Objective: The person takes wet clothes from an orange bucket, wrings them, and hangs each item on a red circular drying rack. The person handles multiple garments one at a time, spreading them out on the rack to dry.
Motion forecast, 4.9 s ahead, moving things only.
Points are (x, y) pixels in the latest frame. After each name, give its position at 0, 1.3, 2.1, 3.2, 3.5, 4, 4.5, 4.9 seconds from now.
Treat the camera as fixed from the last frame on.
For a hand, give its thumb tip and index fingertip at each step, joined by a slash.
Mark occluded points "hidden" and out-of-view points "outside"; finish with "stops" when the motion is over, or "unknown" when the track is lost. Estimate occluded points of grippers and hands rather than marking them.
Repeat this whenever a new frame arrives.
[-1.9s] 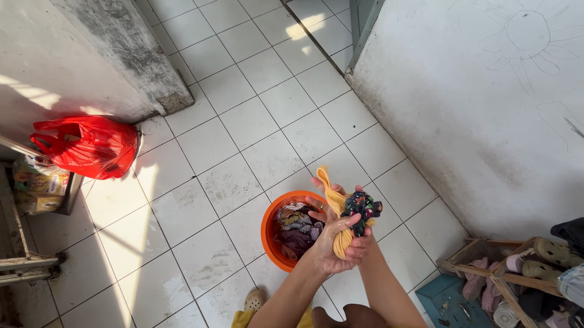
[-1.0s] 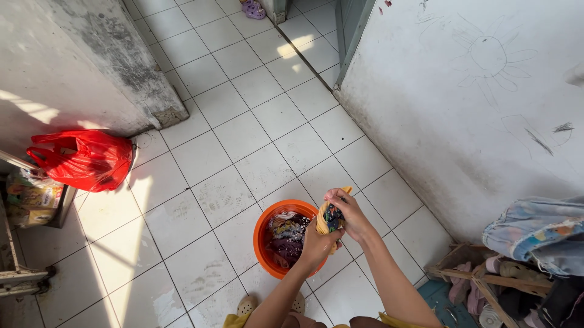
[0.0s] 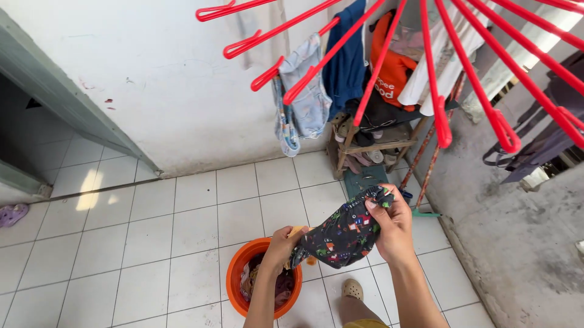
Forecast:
dark patterned underwear: (345, 232) (491, 197) (486, 221) (475, 213) (444, 196) (447, 182) (486, 177) (540, 200)
plain yellow underwear: (299, 233) (428, 221) (419, 252) (453, 251) (450, 236) (463, 224) (488, 230) (489, 250)
left hand: (308, 226)/(304, 239) (433, 198)/(440, 196) (428, 221)/(435, 228) (463, 232)/(471, 189) (467, 217)/(443, 166) (466, 201)/(433, 152) (506, 205)/(480, 165) (502, 235)/(491, 235)
right hand: (369, 202)/(373, 196) (521, 176)/(521, 168) (513, 201)/(491, 196) (494, 216)/(483, 207) (441, 232)/(437, 232) (458, 217)/(463, 213) (503, 191)/(488, 190) outside

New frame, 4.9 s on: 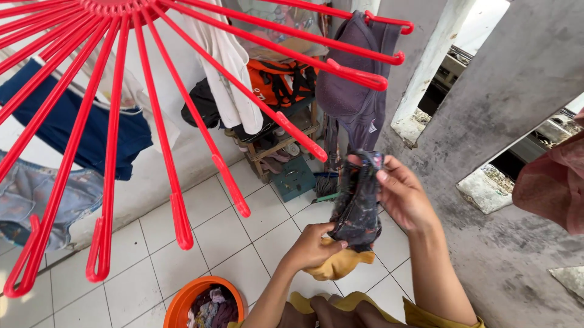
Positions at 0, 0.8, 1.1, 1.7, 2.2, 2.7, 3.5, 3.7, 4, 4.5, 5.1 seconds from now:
dark patterned underwear: (360, 202) (409, 140) (435, 125) outside outside outside outside stops
plain yellow underwear: (338, 262) (379, 188) (390, 152) (348, 101) (332, 78) (340, 39) (299, 62) (303, 56) (307, 50) (302, 76) (288, 76)
left hand: (345, 242)/(338, 244) (404, 137)/(405, 113) (418, 106)/(407, 83) (352, 69)/(339, 67) (349, 16)/(334, 15) outside outside (312, 9)/(301, 1) (356, 10)/(334, 26) (295, 54)/(291, 50) (280, 30)/(271, 26)
right hand: (376, 174)/(374, 169) (443, 134)/(420, 130) (454, 132)/(447, 137) outside outside outside (315, 25)/(284, 20) (318, 11)/(314, 23) (324, 10)/(307, 19) (325, 2)/outside (325, 18)/(319, 21)

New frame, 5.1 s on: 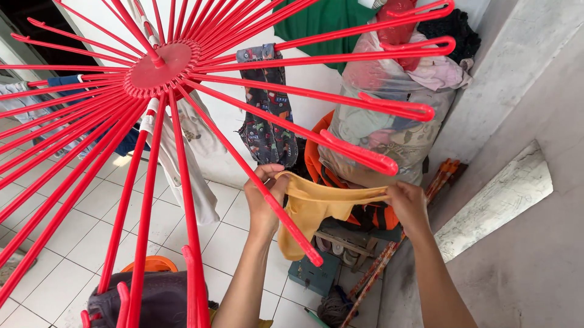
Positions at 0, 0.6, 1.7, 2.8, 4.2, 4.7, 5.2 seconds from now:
plain yellow underwear: (315, 208) (351, 211) (342, 96) (355, 147) hidden hidden hidden
pale blue-gray printed underwear: hidden hidden hidden hidden (149, 287) (143, 288) (125, 299)
cream, gray and yellow printed underwear: hidden hidden hidden hidden (144, 293) (141, 282) (119, 287)
left hand: (286, 178)/(282, 168) (358, 184)/(346, 161) (306, 106)/(322, 100) outside/(238, 327) outside/(92, 326) (92, 314)/(97, 313) (143, 288)/(151, 288)
right hand: (390, 192)/(382, 189) (366, 199)/(369, 184) (405, 5)/(339, 61) (332, 206)/(336, 197) (152, 298)/(143, 298) (148, 290)/(147, 283) (114, 296)/(110, 292)

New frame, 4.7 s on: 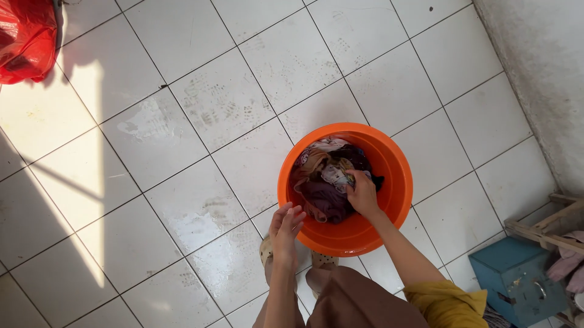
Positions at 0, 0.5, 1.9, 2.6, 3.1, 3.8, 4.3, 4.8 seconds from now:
pale blue-gray printed underwear: (339, 176) (360, 237) (367, 239) (418, 247) (434, 293) (527, 220) hidden hidden
cream, gray and yellow printed underwear: (343, 168) (358, 205) (368, 218) (402, 237) (443, 281) (509, 243) hidden hidden
left hand: (290, 210)/(293, 205) (358, 197)/(362, 198) (384, 247)/(377, 249) (427, 253)/(424, 283) (448, 313)/(439, 320) outside/(509, 209) unknown
right hand: (345, 184)/(345, 169) (383, 264)/(382, 255) (338, 222)/(353, 218) (430, 221)/(373, 190) (409, 285)/(422, 268) (545, 215)/(505, 161) unknown

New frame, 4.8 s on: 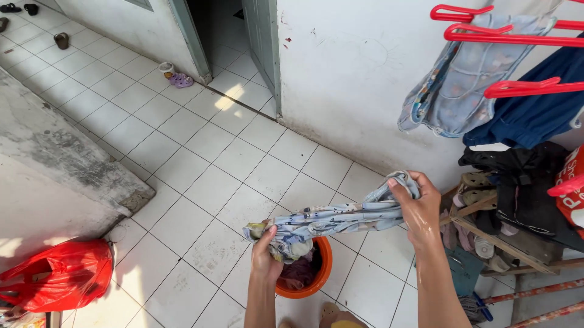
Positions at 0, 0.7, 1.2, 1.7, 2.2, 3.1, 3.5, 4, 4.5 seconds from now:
pale blue-gray printed underwear: (351, 215) (405, 225) (394, 215) (370, 222) (356, 262) (287, 151) (267, 107) (317, 76) outside
cream, gray and yellow printed underwear: (278, 241) (348, 196) (324, 212) (335, 210) (312, 233) (243, 166) (233, 128) (299, 79) outside
left hand: (276, 227)/(278, 223) (377, 203)/(363, 198) (346, 204)/(341, 199) (329, 217)/(331, 205) (321, 226)/(324, 209) (255, 153)/(278, 138) (249, 116)/(282, 114) (307, 82)/(329, 79) outside
right hand: (391, 181)/(397, 178) (426, 209)/(418, 209) (443, 211)/(444, 228) (380, 245)/(399, 214) (393, 253)/(375, 246) (310, 195)/(307, 189) (297, 139)/(291, 141) (347, 118)/(333, 117) outside

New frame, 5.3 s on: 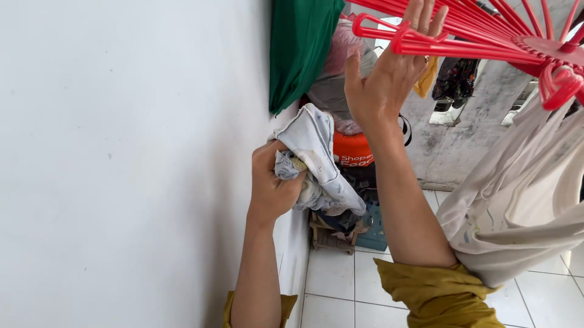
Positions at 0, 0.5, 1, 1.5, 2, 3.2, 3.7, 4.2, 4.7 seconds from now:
pale blue-gray printed underwear: (319, 155) (333, 79) (408, 132) (495, 125) (464, 121) stops
cream, gray and yellow printed underwear: (295, 176) (310, 99) (380, 155) (398, 176) (408, 181) (386, 199) (357, 208) (366, 224) (349, 177)
red circular drying rack: (552, 52) (578, 55) outside (583, 46) (579, 45) (552, 59) stops
left hand: (302, 165)/(298, 166) (323, 78)/(320, 84) (391, 142)/(400, 126) (394, 175)/(420, 136) (433, 158)/(434, 165) (345, 188)/(337, 206) (354, 201)/(348, 157) (318, 192)/(333, 198) (348, 169)/(346, 146)
right hand: (358, 44)/(413, 14) (379, 66)/(374, 65) (414, 109)/(412, 106) (528, 73)/(523, 61) (442, 201)/(423, 178) (415, 234)/(390, 163) (391, 239)/(369, 220) (402, 241)/(380, 220) (399, 149)/(399, 117)

